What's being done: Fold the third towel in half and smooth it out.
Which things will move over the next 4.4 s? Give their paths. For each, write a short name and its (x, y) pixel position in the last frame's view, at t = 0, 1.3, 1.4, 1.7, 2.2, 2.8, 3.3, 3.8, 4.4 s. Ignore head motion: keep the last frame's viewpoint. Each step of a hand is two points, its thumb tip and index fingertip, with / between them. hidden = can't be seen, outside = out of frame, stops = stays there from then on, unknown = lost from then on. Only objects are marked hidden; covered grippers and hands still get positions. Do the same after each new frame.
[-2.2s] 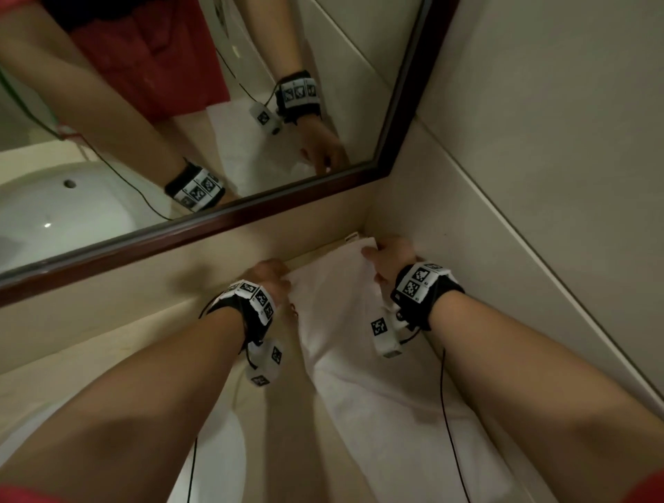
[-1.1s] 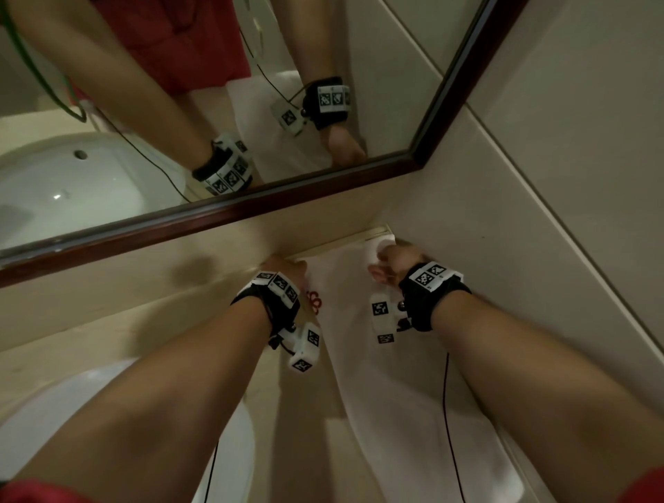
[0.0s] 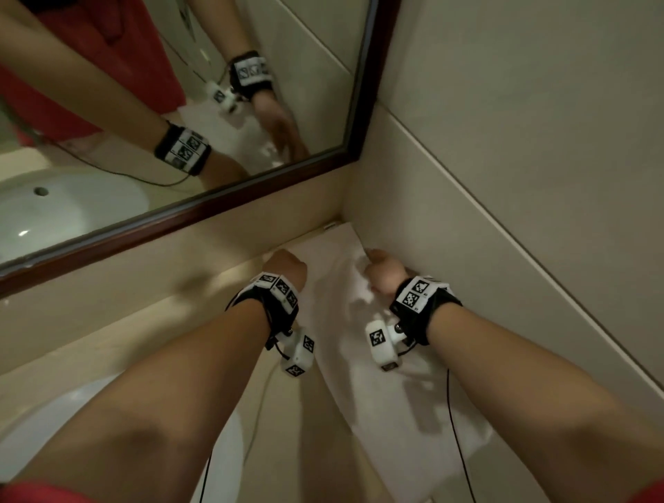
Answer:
white towel with red logo: (368, 353) (372, 358) (373, 358) (374, 359) (362, 346) (354, 349) (345, 351) (319, 355) (344, 369)
left hand: (297, 264)/(299, 275) (381, 303)/(384, 305) (387, 294)/(386, 296) (395, 291)/(398, 286) (323, 279)/(322, 265) (304, 280)/(278, 258) (273, 289)/(270, 280) (245, 294)/(235, 280) (368, 347)/(369, 319)
right hand: (366, 270)/(363, 254) (408, 343)/(404, 342) (416, 334)/(411, 331) (416, 341)/(406, 318) (408, 349)/(394, 333) (389, 339)/(377, 310) (361, 375)/(351, 344) (338, 364)/(330, 343) (434, 403)/(439, 387)

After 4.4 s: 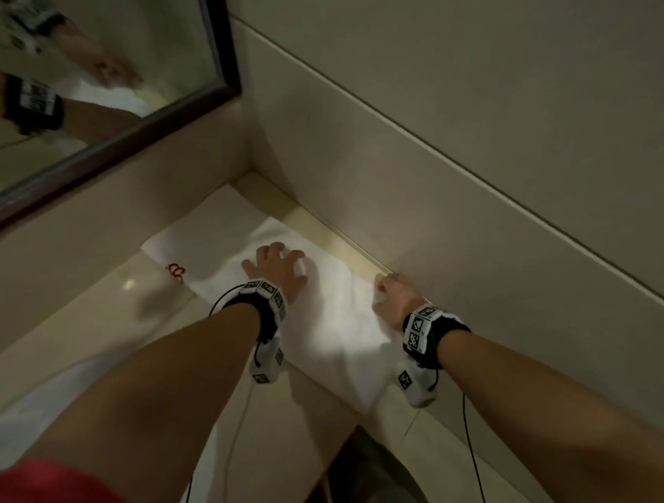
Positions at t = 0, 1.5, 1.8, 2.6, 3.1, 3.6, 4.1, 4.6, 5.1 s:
white towel with red logo: (290, 301) (289, 298) (279, 289) (276, 286) (287, 295) (290, 297) (292, 306) (284, 297) (281, 292)
left hand: (307, 273)/(303, 250) (181, 260)/(164, 271) (173, 248)/(171, 265) (163, 253)/(160, 254) (207, 272)/(198, 286) (215, 300)/(217, 301) (182, 284)/(179, 284) (159, 242)/(155, 250) (159, 249)/(162, 260)
right hand: (378, 303)/(380, 290) (257, 223)/(255, 214) (242, 209)/(253, 205) (246, 207)/(245, 208) (264, 225)/(273, 226) (279, 239)/(287, 242) (264, 215)/(264, 206) (243, 195)/(242, 191) (245, 202)/(231, 195)

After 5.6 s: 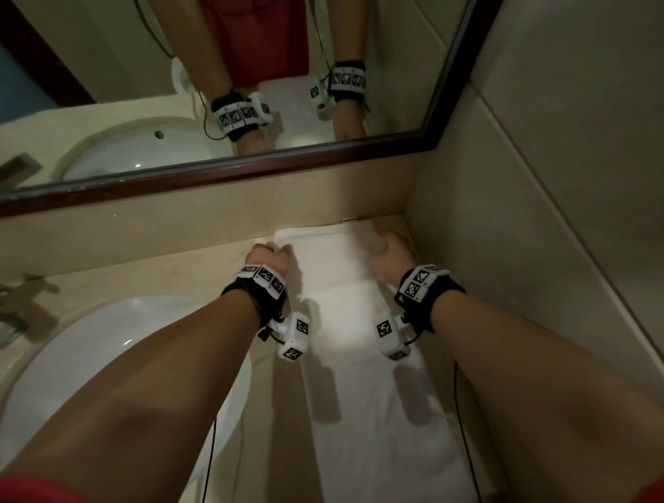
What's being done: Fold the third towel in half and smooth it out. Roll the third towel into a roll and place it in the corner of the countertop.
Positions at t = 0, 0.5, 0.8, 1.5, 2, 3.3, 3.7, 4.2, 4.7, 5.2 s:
white towel with red logo: (359, 347) (360, 384) (351, 419) (374, 430) (370, 405) (372, 415) (376, 431) (381, 461) (379, 441) (379, 425)
left hand: (288, 244)/(275, 254) (292, 314)/(280, 314) (305, 402)/(293, 389) outside outside outside outside outside outside outside
right hand: (375, 258)/(375, 233) (382, 320)/(395, 289) (403, 420)/(419, 378) outside/(460, 484) outside outside outside outside outside (474, 487)/(476, 501)

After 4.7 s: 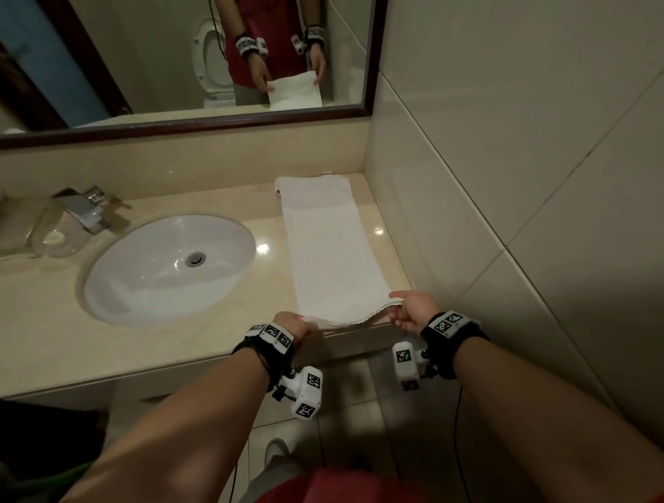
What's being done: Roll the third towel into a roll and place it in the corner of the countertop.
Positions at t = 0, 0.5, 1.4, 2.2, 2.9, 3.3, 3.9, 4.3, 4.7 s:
left hand: (316, 329)/(312, 327) (308, 306)/(304, 313) (306, 313)/(305, 319) (323, 316)/(327, 311) (317, 328)/(328, 311) (311, 341)/(328, 315) (312, 317)/(317, 311) (310, 317)/(314, 311) (303, 305)/(310, 304)
right hand: (406, 305)/(391, 296) (388, 287)/(389, 294) (384, 300)/(389, 304) (370, 318)/(366, 312) (372, 320)/(364, 314) (372, 320)/(359, 314) (364, 310)/(356, 309) (358, 304)/(354, 303) (355, 296)/(350, 295)

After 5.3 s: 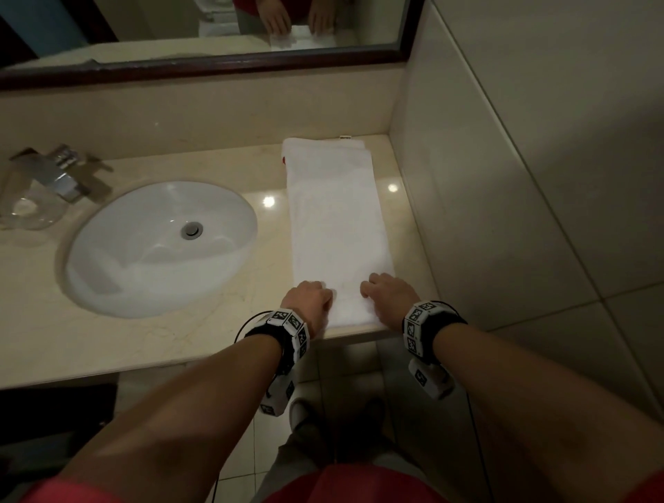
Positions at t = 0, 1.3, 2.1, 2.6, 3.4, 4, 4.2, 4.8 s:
left hand: (322, 305)/(325, 307) (324, 322)/(328, 311) (313, 309)/(321, 306) (332, 327)/(327, 307) (317, 325)/(333, 296) (309, 316)/(320, 312) (308, 313)/(317, 311) (302, 297)/(313, 295)
right hand: (380, 301)/(366, 294) (369, 336)/(361, 310) (366, 306)/(361, 301) (374, 316)/(365, 304) (369, 322)/(360, 307) (366, 330)/(352, 310) (365, 317)/(350, 302) (364, 295)/(354, 292)

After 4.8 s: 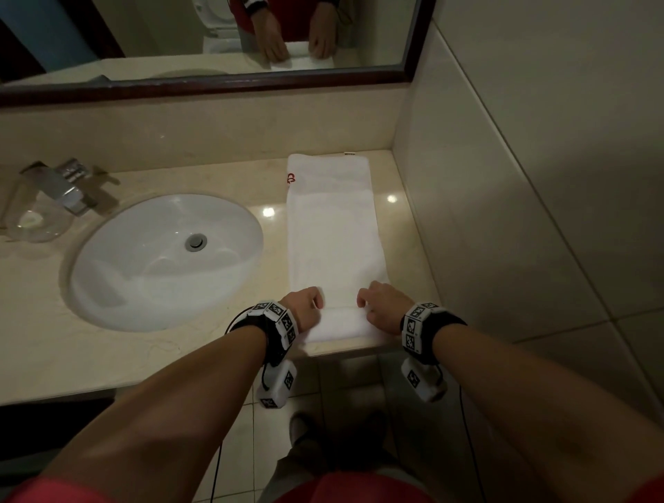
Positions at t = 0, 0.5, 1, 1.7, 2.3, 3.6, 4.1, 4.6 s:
white towel with red logo: (334, 247) (334, 245) (335, 244) (338, 259) (338, 255) (338, 249) (341, 258) (339, 263)
left hand: (310, 311)/(320, 309) (314, 307)/(321, 310) (318, 335)/(323, 303) (321, 329)/(325, 314) (316, 311)/(322, 310) (322, 324)/(328, 296) (333, 327)/(334, 306) (325, 312)/(326, 299)
right hand: (371, 309)/(361, 306) (375, 312)/(361, 303) (370, 342)/(364, 316) (370, 335)/(361, 317) (367, 313)/(360, 302) (377, 322)/(359, 294) (372, 332)/(355, 297) (364, 309)/(362, 296)

